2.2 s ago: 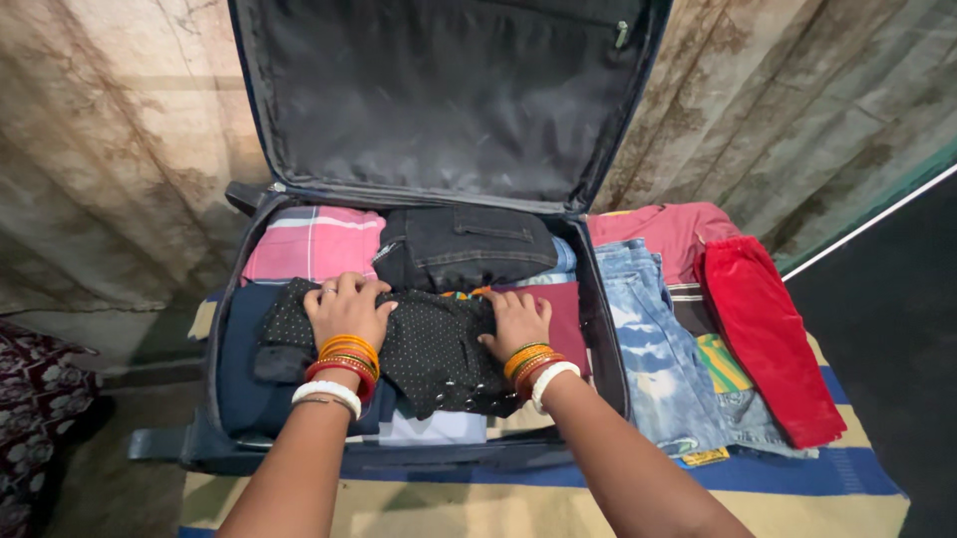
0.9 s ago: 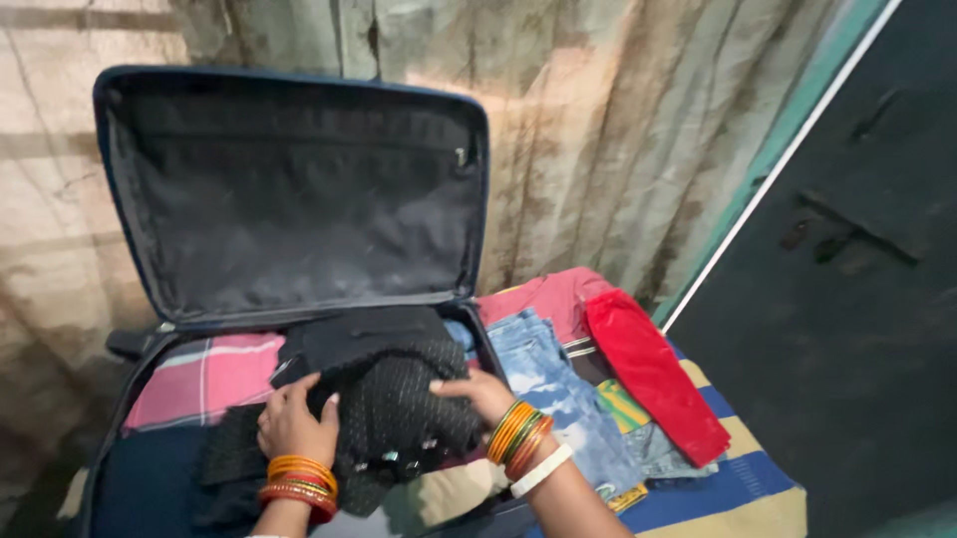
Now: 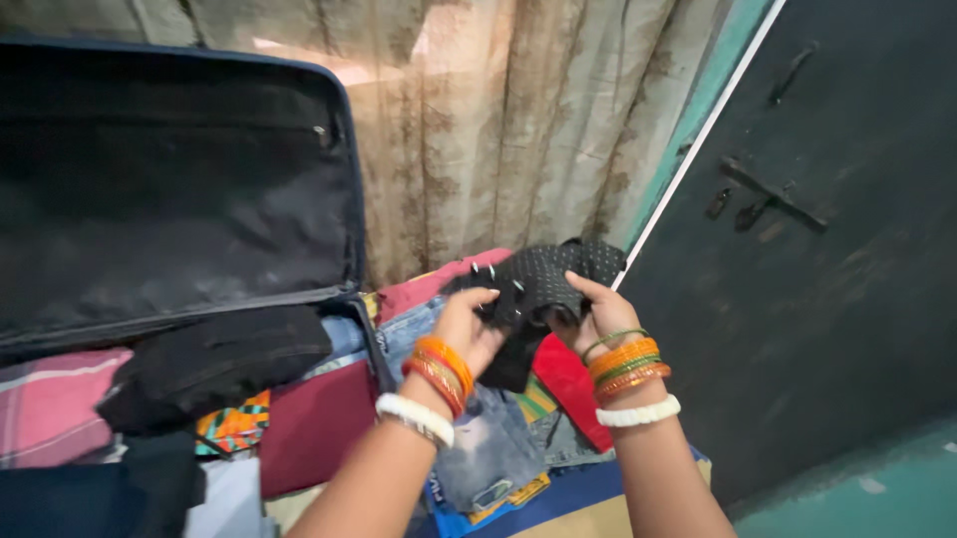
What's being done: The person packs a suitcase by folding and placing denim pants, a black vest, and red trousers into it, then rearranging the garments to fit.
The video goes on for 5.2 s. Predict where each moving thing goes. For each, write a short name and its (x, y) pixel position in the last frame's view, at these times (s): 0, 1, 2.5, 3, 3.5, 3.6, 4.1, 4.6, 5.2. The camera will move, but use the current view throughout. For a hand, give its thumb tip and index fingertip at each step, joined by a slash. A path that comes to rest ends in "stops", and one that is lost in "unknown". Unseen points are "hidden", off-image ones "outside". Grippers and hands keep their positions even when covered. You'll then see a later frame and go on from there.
black dotted vest: (526, 291) (504, 385) (502, 371) (494, 371) (492, 376) (493, 371) (512, 376) stops
left hand: (489, 280)/(507, 269) (507, 431)/(479, 419) (501, 413)/(446, 368) (501, 409)/(445, 369) (496, 416)/(442, 372) (495, 414)/(442, 370) (470, 401)/(414, 381) (452, 414)/(403, 383) (484, 403)/(461, 383)
right hand: (571, 270)/(555, 269) (546, 420)/(551, 414) (502, 419)/(512, 383) (477, 322)/(492, 292) (480, 325)/(493, 308) (487, 324)/(498, 304) (563, 377)/(600, 363) (572, 392)/(585, 405) (508, 403)/(517, 363)

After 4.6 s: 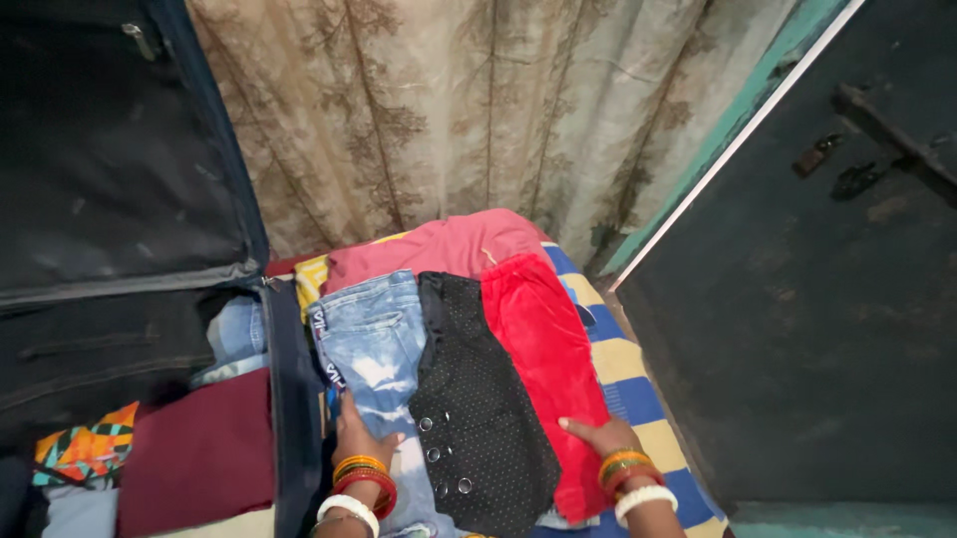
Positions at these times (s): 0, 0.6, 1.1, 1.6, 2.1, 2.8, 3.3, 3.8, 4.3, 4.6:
left hand: (401, 438)/(343, 393) (440, 435)/(416, 401) (445, 438)/(419, 403) (442, 439)/(415, 405) (412, 432)/(402, 371) outside/(41, 490) outside outside outside outside
right hand: (567, 422)/(588, 431) (468, 443)/(491, 386) (465, 440)/(488, 389) (472, 467)/(494, 419) (429, 426)/(457, 381) outside/(158, 490) outside/(201, 524) outside outside outside

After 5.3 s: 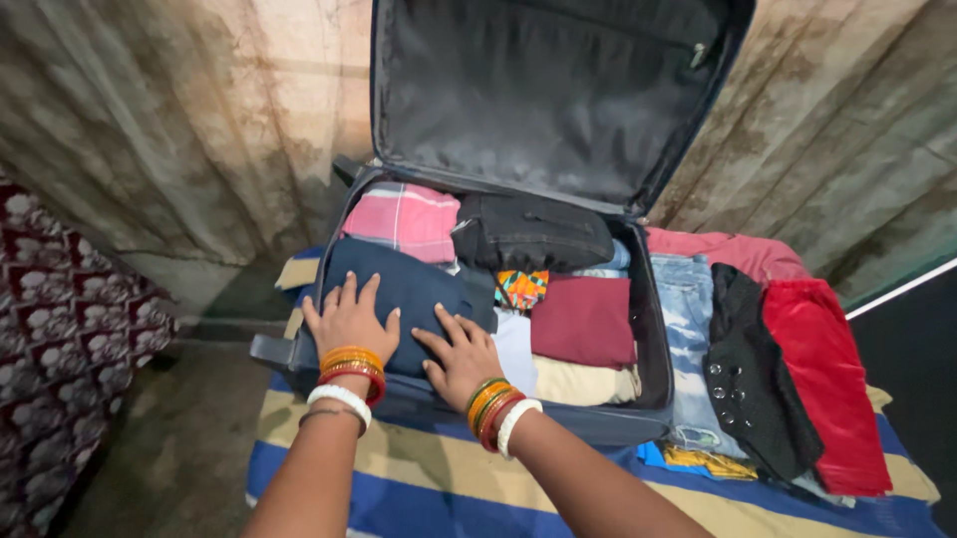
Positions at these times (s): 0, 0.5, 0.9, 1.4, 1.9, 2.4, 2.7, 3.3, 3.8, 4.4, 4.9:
navy blue trousers: (401, 306) (401, 306) (401, 306) (401, 306) (401, 306) (401, 306) (380, 292) (447, 272) (486, 284) (459, 311) (458, 306)
left hand: (394, 313)/(373, 275) (397, 310)/(379, 277) (401, 312)/(383, 280) (390, 310)/(369, 276) (389, 332)/(360, 277) (399, 329)/(369, 271) (401, 343)/(394, 269) (392, 204)/(387, 185) (374, 222)/(358, 231) (433, 335)/(431, 292) (435, 345)/(429, 284)
right hand: (428, 363)/(416, 328) (436, 363)/(423, 330) (444, 362)/(431, 332) (430, 364)/(455, 306) (420, 397)/(432, 321) (426, 376)/(399, 316) (421, 304)/(423, 283) (429, 342)/(446, 311) (614, 271)/(606, 269) (436, 347)/(478, 318) (478, 339)/(488, 322)

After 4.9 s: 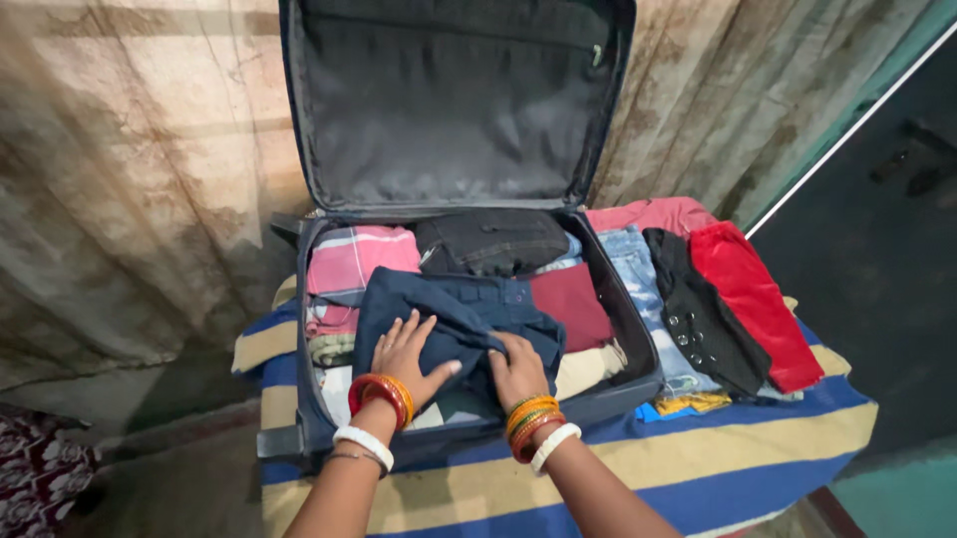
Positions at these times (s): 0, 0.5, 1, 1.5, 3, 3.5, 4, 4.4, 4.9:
navy blue trousers: (456, 329) (447, 330) (412, 329) (406, 329) (443, 263) (473, 327) stops
left hand: (457, 369)/(433, 314) (444, 367)/(410, 308) (341, 306)/(334, 304) (348, 321)/(318, 298) (386, 282)/(356, 251) (387, 360)/(352, 377) (376, 349)/(325, 372) (367, 318)/(351, 316) (317, 346)/(260, 297)
right hand: (493, 352)/(495, 334) (466, 309)/(451, 308) (448, 400)/(458, 353) (486, 378)/(466, 335) (604, 286)/(602, 253) (540, 348)/(558, 311) (443, 404)/(449, 338) (442, 402)/(448, 339) (446, 405)/(450, 348)

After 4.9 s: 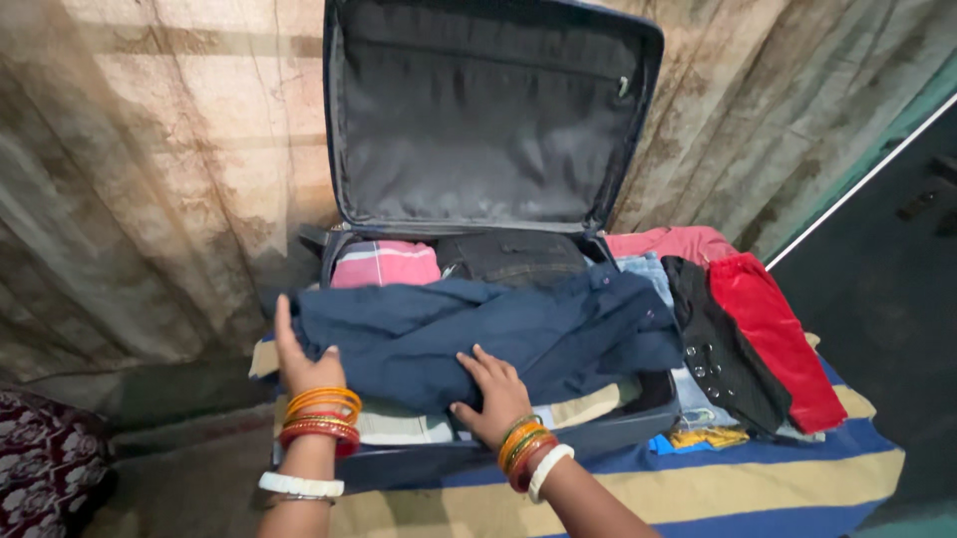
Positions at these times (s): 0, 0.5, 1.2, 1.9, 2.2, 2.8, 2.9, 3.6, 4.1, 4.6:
navy blue trousers: (478, 335) (481, 322) (463, 336) (458, 343) (450, 340) (477, 336) (476, 331) (475, 321) (519, 297) (491, 315)
left hand: (335, 344)/(283, 293) (459, 340)/(458, 305) (486, 358)/(471, 324) (563, 323)/(568, 302) (575, 293)/(574, 286) (600, 349)/(608, 319) (575, 338)/(572, 300) (500, 340)/(487, 314) (442, 293)/(429, 286) (411, 242)/(412, 251)
right hand: (456, 411)/(463, 354) (471, 381)/(475, 346) (586, 325)/(604, 332) (616, 318)/(617, 331) (602, 309)/(602, 327) (620, 311)/(621, 310) (625, 314)/(628, 318) (479, 356)/(494, 286) (585, 258)/(590, 241) (528, 349)/(530, 322)

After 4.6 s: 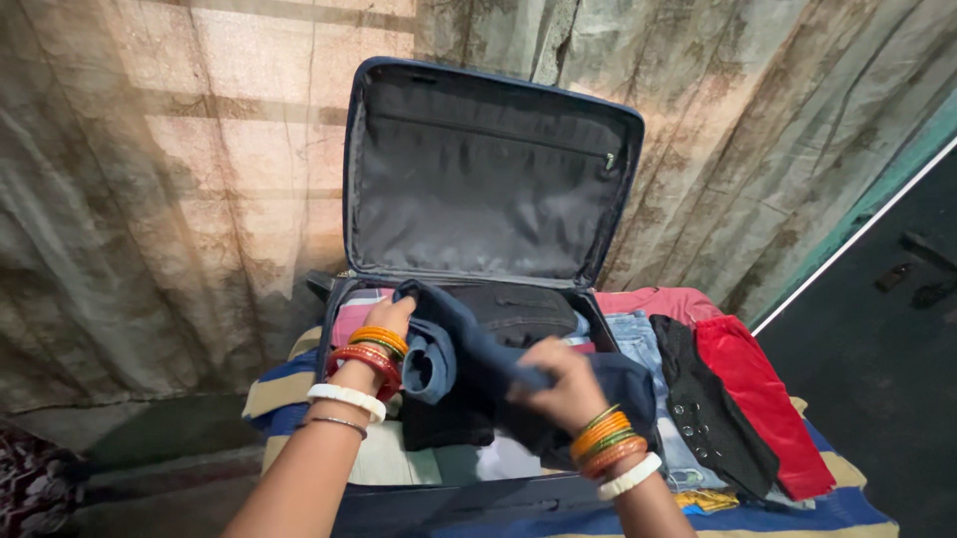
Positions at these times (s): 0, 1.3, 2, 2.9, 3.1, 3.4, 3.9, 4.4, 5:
navy blue trousers: (486, 366) (456, 394) (457, 380) (461, 340) (463, 344) (453, 344) (454, 346) (472, 338) (468, 328)
left hand: (415, 297)/(415, 305) (461, 371)/(457, 328) (410, 308)/(401, 293) (442, 307)/(438, 281) (450, 326)/(433, 297) (436, 323)/(424, 299) (429, 352)/(425, 356) (411, 345)/(402, 338) (442, 316)/(440, 296)
right hand: (521, 398)/(522, 372) (507, 357)/(503, 344) (626, 387)/(620, 365) (584, 316)/(593, 298) (527, 333)/(539, 303) (520, 337)/(541, 310) (521, 475)/(523, 452) (574, 331)/(574, 327) (544, 326)/(548, 314)

